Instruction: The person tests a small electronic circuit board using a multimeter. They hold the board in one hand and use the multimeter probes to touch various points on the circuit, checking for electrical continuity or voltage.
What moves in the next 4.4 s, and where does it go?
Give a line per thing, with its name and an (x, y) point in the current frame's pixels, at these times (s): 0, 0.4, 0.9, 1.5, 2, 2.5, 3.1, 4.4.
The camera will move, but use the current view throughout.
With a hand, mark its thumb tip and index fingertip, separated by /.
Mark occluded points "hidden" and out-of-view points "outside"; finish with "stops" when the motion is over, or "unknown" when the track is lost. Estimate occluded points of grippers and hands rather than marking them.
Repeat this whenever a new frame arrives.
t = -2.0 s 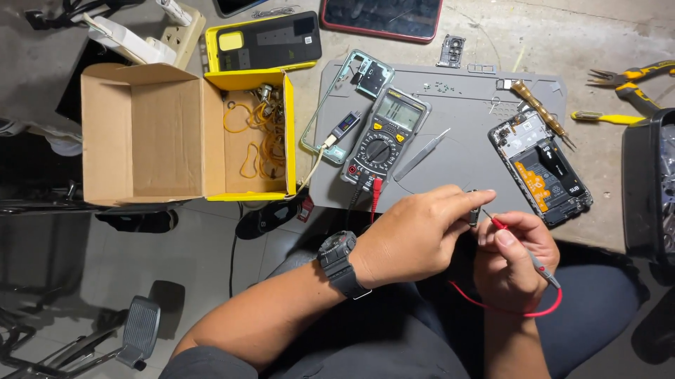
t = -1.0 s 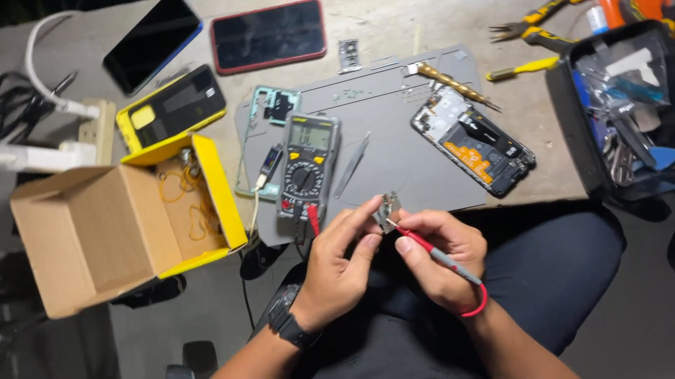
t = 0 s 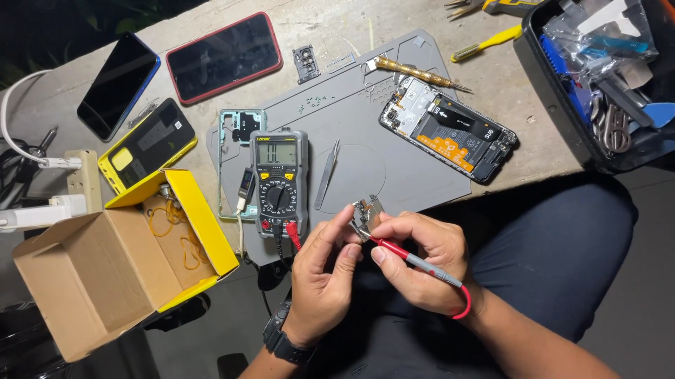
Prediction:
small phone circuit board: (367, 216) (366, 216) (368, 217) (363, 222) (358, 232) (364, 227) (359, 222) (360, 220)
red multimeter probe: (413, 259) (413, 259) (414, 259) (434, 250) (441, 240) (435, 247) (418, 258) (414, 258)
right hand: (374, 250)/(375, 238) (374, 250)/(373, 239) (375, 250)/(374, 239) (397, 240)/(394, 225) (410, 231)/(409, 216) (403, 236)/(402, 222) (381, 249)/(381, 234) (377, 249)/(377, 233)

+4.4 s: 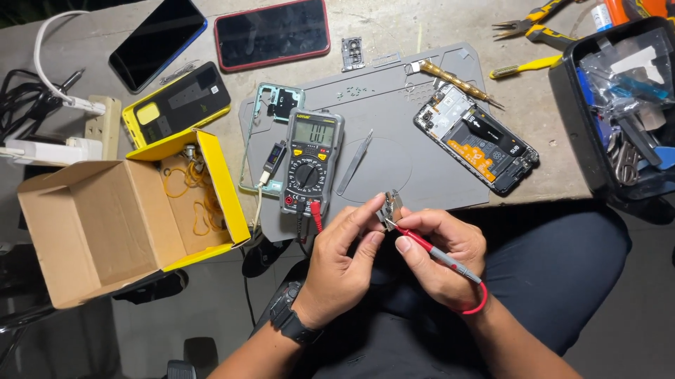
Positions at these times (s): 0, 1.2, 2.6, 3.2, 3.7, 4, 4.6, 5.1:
red multimeter probe: (436, 253) (455, 245) (438, 252) stops
right hand: (400, 239)/(402, 224) (422, 230)/(422, 218) (401, 237)/(403, 228) stops

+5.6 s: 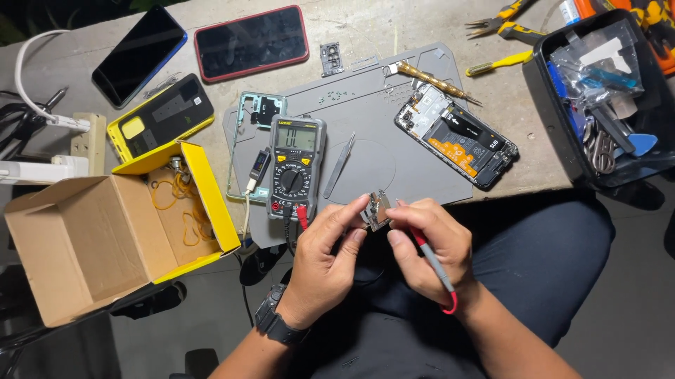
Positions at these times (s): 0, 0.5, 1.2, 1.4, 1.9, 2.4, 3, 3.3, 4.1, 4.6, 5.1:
small phone circuit board: (377, 210) (377, 207) (391, 201) (391, 200) (390, 194) (386, 190) (388, 191) (389, 191) stops
red multimeter probe: (430, 256) (413, 263) (430, 252) (441, 248) (437, 231) (432, 226) (433, 229) (433, 229) (435, 230) (453, 242) (425, 243)
left hand: (361, 230)/(367, 199) (364, 233)/(368, 197) (381, 226)/(370, 191) (379, 222)/(367, 189) (377, 220)/(366, 188) stops
right hand: (395, 231)/(390, 213) (379, 226)/(375, 219) (395, 219)/(405, 206) (399, 217)/(412, 197) (399, 205)/(411, 187) (398, 203)/(407, 186) (400, 205)/(405, 187) (398, 204)/(405, 189) (399, 204)/(406, 187) (435, 221)/(436, 196) (397, 228)/(396, 212)

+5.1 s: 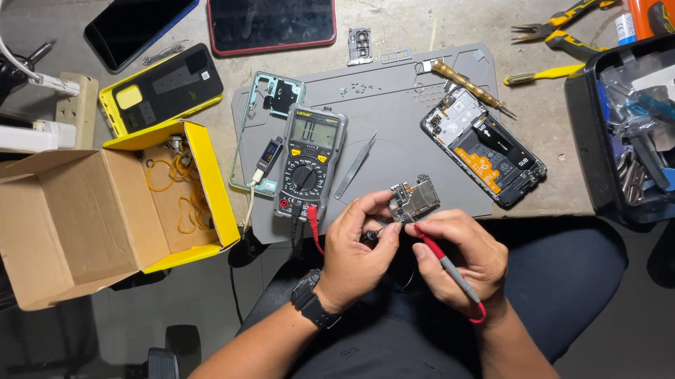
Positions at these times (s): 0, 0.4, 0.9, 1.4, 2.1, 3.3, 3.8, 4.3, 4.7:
red multimeter probe: (446, 264) (438, 263) (437, 261) (436, 260) (434, 257) hidden hidden hidden (479, 263)
right hand: (416, 243)/(418, 227) (408, 241)/(410, 226) (406, 239)/(407, 227) (405, 238)/(405, 227) (404, 235)/(403, 223) unknown

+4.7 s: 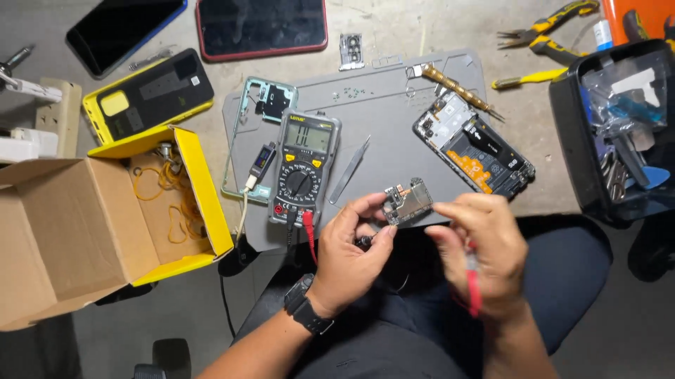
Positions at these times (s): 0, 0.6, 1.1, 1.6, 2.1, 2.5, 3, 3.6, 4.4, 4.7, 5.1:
red multimeter probe: (471, 265) (456, 248) (461, 247) (460, 246) stops
right hand: (438, 229)/(440, 212) (416, 221)/(425, 200) (414, 225)/(426, 207) (414, 224)/(427, 206) (415, 223)/(427, 206) (415, 223)/(427, 207) (414, 224)/(427, 205) (415, 223)/(426, 205) (418, 220)/(427, 201) stops

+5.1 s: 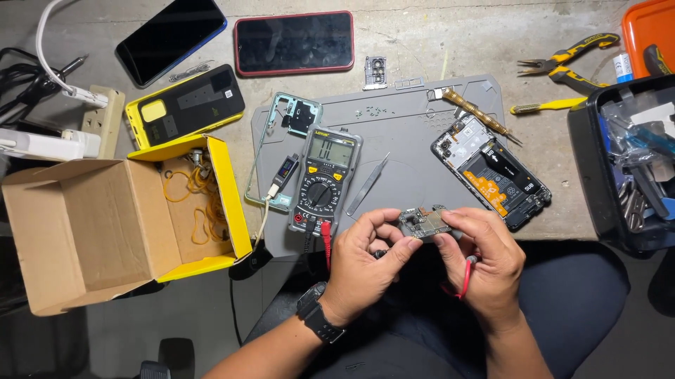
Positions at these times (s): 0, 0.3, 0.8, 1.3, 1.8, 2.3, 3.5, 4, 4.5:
small phone circuit board: (424, 222) (426, 222) (427, 223) (416, 218) (415, 212) stops
red multimeter probe: (471, 260) (473, 261) (478, 261) (484, 289) (457, 287) (448, 285) stops
left hand: (415, 241)/(401, 217) (415, 247)/(402, 219) (404, 235)/(399, 220) (403, 240)/(404, 226) (405, 244)/(403, 220) (401, 256)/(404, 232) stops
right hand: (437, 233)/(445, 218) (440, 233)/(449, 214) (458, 229)/(461, 198) (448, 268)/(443, 250) (432, 262)/(436, 254) (425, 255)/(426, 250) stops

